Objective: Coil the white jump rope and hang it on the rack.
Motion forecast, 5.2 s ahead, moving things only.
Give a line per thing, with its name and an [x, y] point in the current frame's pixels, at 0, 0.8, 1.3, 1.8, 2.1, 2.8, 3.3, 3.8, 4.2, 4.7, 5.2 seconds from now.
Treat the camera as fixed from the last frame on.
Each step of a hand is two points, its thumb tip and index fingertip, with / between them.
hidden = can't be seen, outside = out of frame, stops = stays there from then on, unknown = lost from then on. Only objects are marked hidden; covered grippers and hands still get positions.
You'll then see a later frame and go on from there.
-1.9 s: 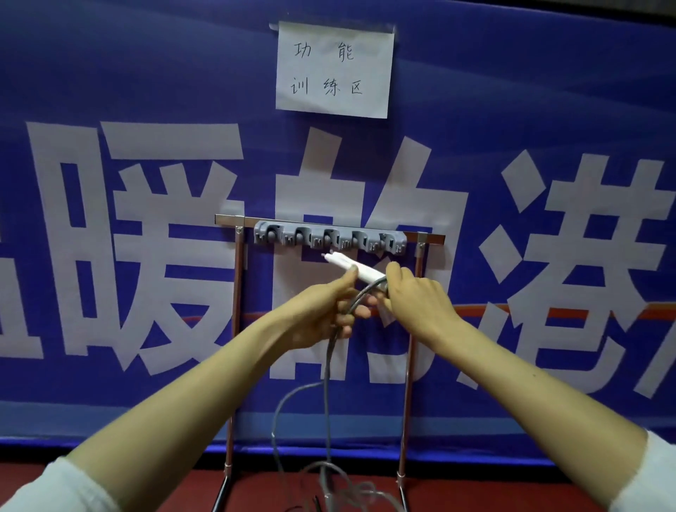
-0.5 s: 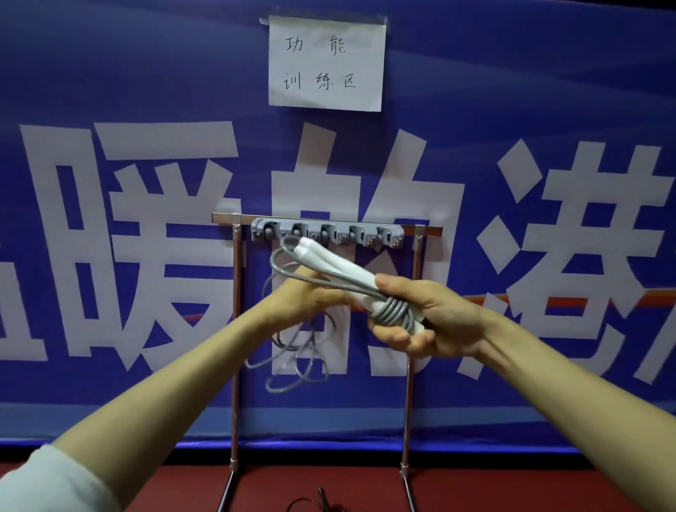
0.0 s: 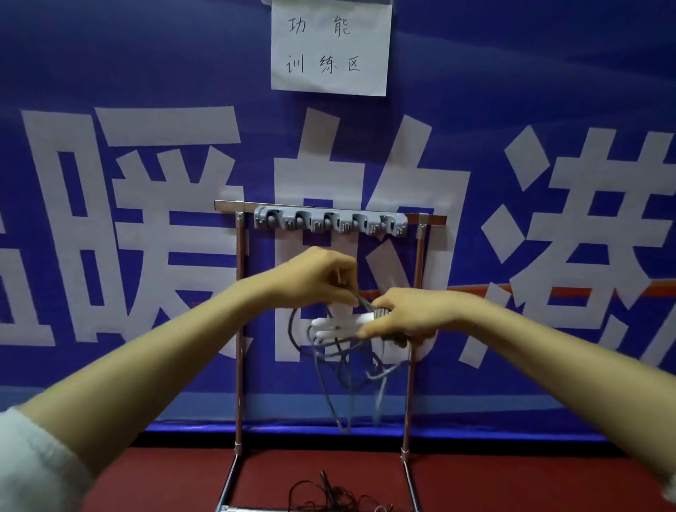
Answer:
jump rope with white handles and gray cord: [364, 323] [375, 258] [379, 254] [392, 234] [383, 255] [366, 318] [368, 268] [377, 244] [383, 239] [395, 247] [370, 316]
left hand: [358, 302]/[351, 293] [367, 250]/[381, 280] [370, 256]/[376, 260] [378, 257]/[384, 263] [367, 272]/[373, 268] [357, 296]/[356, 285] [356, 300]/[333, 317] [366, 248]/[377, 262] [383, 246]/[382, 258] [379, 266]/[398, 252] [372, 281]/[379, 270]
right hand: [355, 337]/[378, 338] [371, 263]/[377, 241] [362, 283]/[373, 266] [394, 218]/[383, 246] [389, 244]/[358, 268] [349, 324]/[360, 322] [360, 271]/[367, 252] [369, 248]/[378, 227] [362, 233]/[372, 247] [399, 225]/[374, 245] [368, 301]/[360, 340]

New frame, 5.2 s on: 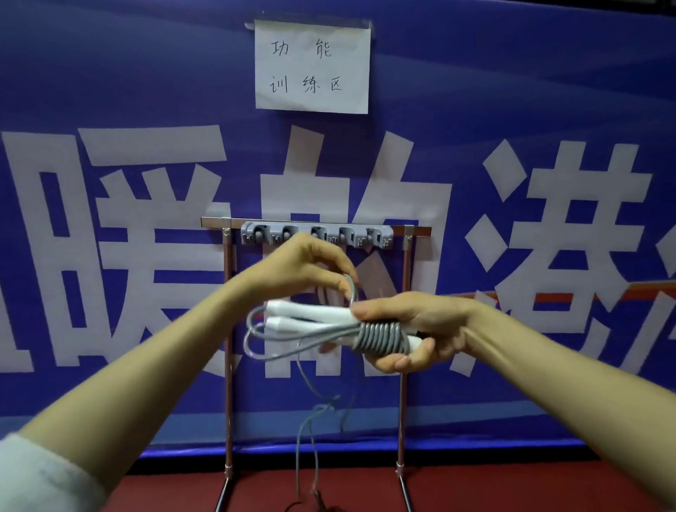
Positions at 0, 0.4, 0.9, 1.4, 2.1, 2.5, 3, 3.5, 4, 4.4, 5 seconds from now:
jump rope with white handles and gray cord: [354, 330] [368, 285] [368, 255] [369, 258] [378, 263] [374, 321] [373, 281] [375, 247] [375, 254] [375, 267] [369, 294]
left hand: [356, 296]/[362, 285] [345, 285]/[337, 281] [351, 257]/[366, 278] [358, 259]/[363, 267] [356, 282]/[362, 288] [355, 318]/[348, 314] [351, 266]/[347, 275] [360, 258]/[371, 268] [357, 257]/[371, 259] [370, 269]/[368, 255] [352, 303]/[357, 294]
right hand: [351, 317]/[345, 355] [355, 291]/[357, 282] [359, 257]/[359, 222] [361, 242]/[363, 253] [380, 237]/[359, 279] [362, 300]/[374, 360] [358, 283]/[368, 269] [364, 254]/[375, 225] [361, 253]/[366, 250] [363, 241]/[355, 275] [366, 271]/[346, 322]

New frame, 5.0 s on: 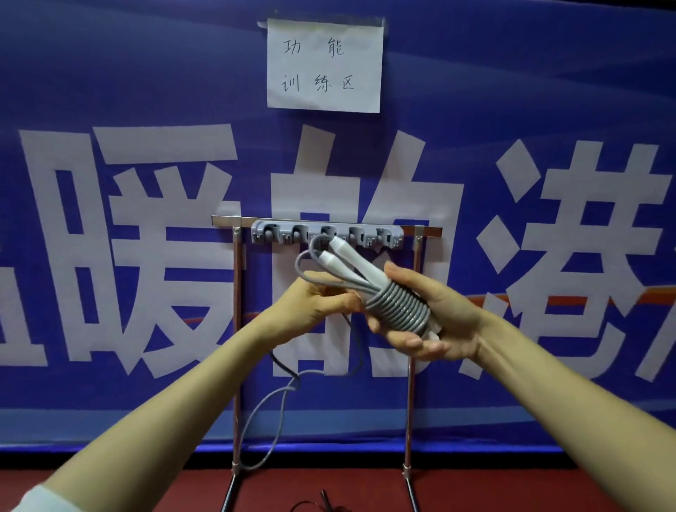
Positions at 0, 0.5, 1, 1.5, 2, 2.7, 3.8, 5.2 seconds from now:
jump rope with white handles and gray cord: [384, 296] [373, 340] [386, 281] [391, 267] [388, 259] [380, 283] [379, 315] [383, 268]
left hand: [366, 304]/[371, 295] [360, 307]/[359, 305] [372, 272]/[376, 305] [380, 278]/[378, 284] [372, 263]/[385, 259] [363, 281]/[374, 301] [353, 314]/[356, 311] [356, 262]/[368, 287]
right hand: [382, 272]/[361, 324] [356, 328]/[361, 342] [376, 292]/[379, 262] [382, 274]/[384, 235] [378, 261]/[375, 264] [374, 266]/[373, 290] [367, 288]/[366, 340] [377, 271]/[377, 239]

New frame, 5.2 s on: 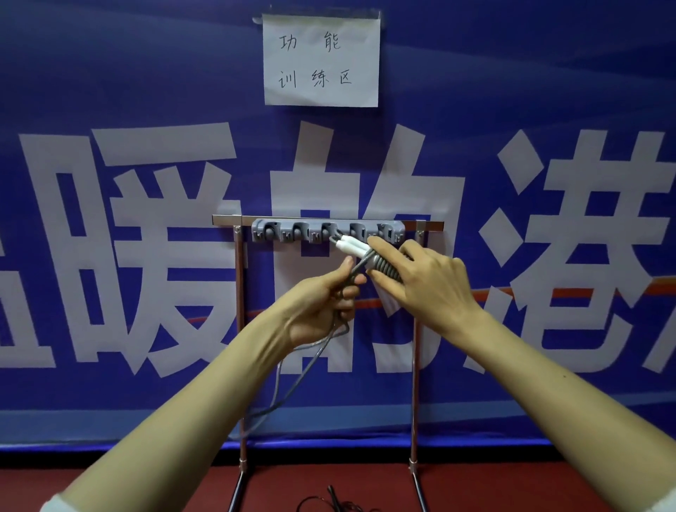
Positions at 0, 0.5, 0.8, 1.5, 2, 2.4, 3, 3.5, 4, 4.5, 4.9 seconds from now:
jump rope with white handles and gray cord: [382, 264] [388, 266] [382, 287] [384, 295] [386, 344] [380, 309] [394, 251] [401, 252] [396, 299] [395, 303] [398, 315]
left hand: [355, 258]/[368, 283] [370, 264]/[380, 274] [370, 271]/[374, 271] [355, 290]/[356, 307] [350, 320]/[356, 319] [362, 294]/[352, 309] [363, 262]/[371, 254] [369, 250]/[387, 260] [372, 275]/[381, 271] [370, 289]/[380, 276] [356, 293]/[365, 288]
right hand: [375, 267]/[376, 235] [365, 275]/[370, 258] [369, 253]/[370, 299] [375, 260]/[369, 315] [350, 322]/[393, 373] [352, 317]/[403, 315] [377, 247]/[407, 240] [382, 249]/[395, 266] [378, 267]/[374, 312] [382, 259]/[367, 288] [370, 273]/[372, 326]

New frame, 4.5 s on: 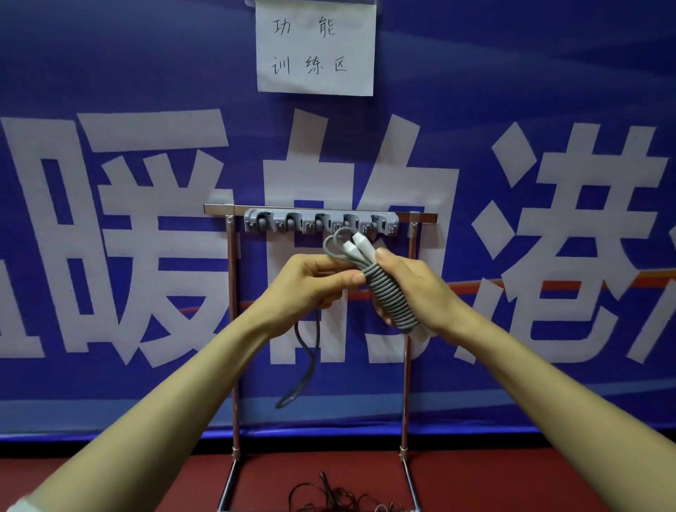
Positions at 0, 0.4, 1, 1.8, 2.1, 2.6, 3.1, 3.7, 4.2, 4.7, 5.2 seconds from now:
jump rope with white handles and gray cord: [387, 291] [390, 303] [373, 283] [386, 258] [394, 289] [403, 313] [402, 322] [378, 271] [376, 275] [378, 268] [383, 294]
left hand: [362, 277]/[372, 265] [348, 281]/[357, 277] [353, 295]/[343, 276] [358, 260]/[362, 261] [369, 267]/[374, 261] [350, 308]/[361, 308] [361, 277]/[361, 278] [356, 280]/[366, 284] [359, 277]/[374, 298] [352, 276]/[351, 282] [334, 242]/[350, 260]
right hand: [374, 248]/[359, 277] [362, 260]/[364, 314] [360, 279]/[355, 264] [367, 246]/[367, 241] [367, 244]/[361, 281] [367, 274]/[378, 323] [344, 303]/[357, 311] [362, 263]/[358, 230] [367, 281]/[365, 248] [359, 266]/[351, 242] [362, 243]/[354, 258]

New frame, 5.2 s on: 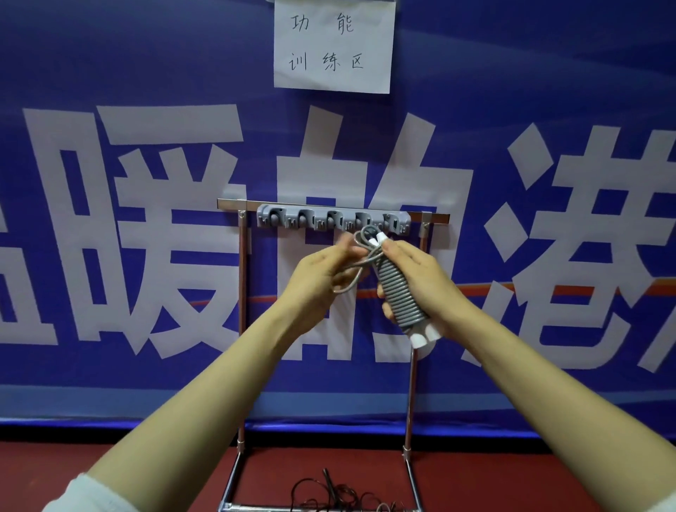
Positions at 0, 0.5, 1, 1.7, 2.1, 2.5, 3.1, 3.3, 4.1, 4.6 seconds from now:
jump rope with white handles and gray cord: [399, 292] [387, 284] [376, 288] [367, 298] [359, 301] [353, 297] [368, 302] [367, 305] [367, 303] [365, 310]
left hand: [352, 239]/[367, 257] [380, 257]/[371, 232] [378, 258]/[372, 238] [372, 273]/[375, 244] [372, 273]/[377, 254] [370, 271]/[368, 259] [388, 277]/[379, 258] [386, 279]/[377, 262] [383, 279]/[372, 260] [387, 288]/[377, 265]
right hand: [381, 241]/[371, 256] [375, 232]/[354, 247] [371, 236]/[377, 239] [380, 252]/[375, 247] [381, 254]/[376, 254] [393, 242]/[377, 251] [396, 238]/[386, 216] [400, 240]/[391, 220] [398, 256]/[402, 228] [400, 259]/[399, 252]

